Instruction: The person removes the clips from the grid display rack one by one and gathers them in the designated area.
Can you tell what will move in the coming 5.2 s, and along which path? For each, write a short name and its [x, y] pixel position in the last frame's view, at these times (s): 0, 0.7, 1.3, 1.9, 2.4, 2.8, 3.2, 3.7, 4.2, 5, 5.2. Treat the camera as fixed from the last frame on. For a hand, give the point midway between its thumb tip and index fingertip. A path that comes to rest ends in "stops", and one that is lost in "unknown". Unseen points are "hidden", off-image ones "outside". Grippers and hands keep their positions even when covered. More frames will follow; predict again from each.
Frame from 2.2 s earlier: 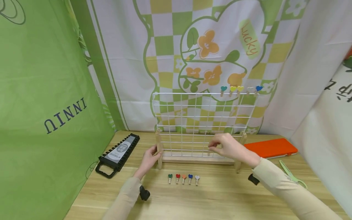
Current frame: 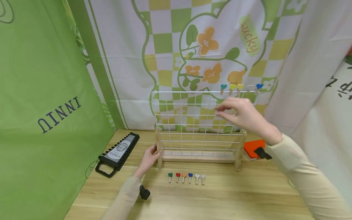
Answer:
teal heart clip: [223, 89] [223, 89] [223, 90] [225, 92] [219, 126] [212, 161] [209, 179] stops
right hand: [218, 115] [225, 87] [225, 86] [228, 90] [221, 123] [213, 160] [210, 175] [210, 174] [220, 134] [234, 89] [234, 88]

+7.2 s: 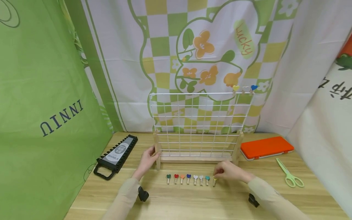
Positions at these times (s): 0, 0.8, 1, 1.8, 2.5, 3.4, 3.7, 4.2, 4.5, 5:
yellow heart clip: [235, 89] [235, 89] [235, 89] [235, 89] [235, 91] [230, 124] [223, 152] [220, 179] stops
right hand: [216, 176] [214, 173] [216, 162] [240, 85] [236, 89] [232, 123] [224, 150] [220, 173] stops

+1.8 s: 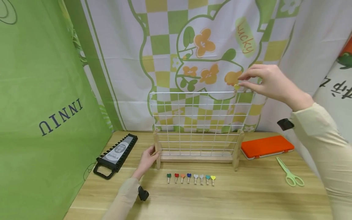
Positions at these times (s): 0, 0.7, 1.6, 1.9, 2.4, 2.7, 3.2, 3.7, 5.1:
yellow heart clip: [237, 88] [236, 90] [231, 123] [224, 151] [220, 178] stops
right hand: [242, 84] [238, 88] [233, 123] [225, 149] [221, 172] [220, 175] [219, 174] [222, 162] [248, 88]

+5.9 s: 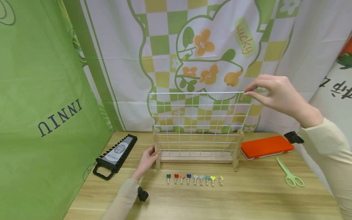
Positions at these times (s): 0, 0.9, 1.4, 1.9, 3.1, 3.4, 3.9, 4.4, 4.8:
white heart clip: [244, 96] [230, 174] [227, 182] stops
blue heart clip: [255, 88] [255, 88] [255, 88] [255, 88] [253, 88] [253, 88] [254, 89] [258, 101] [251, 135]
right hand: [248, 95] [231, 171] [227, 176] [226, 177] [257, 87] [256, 87] [257, 87] [260, 100] [252, 134]

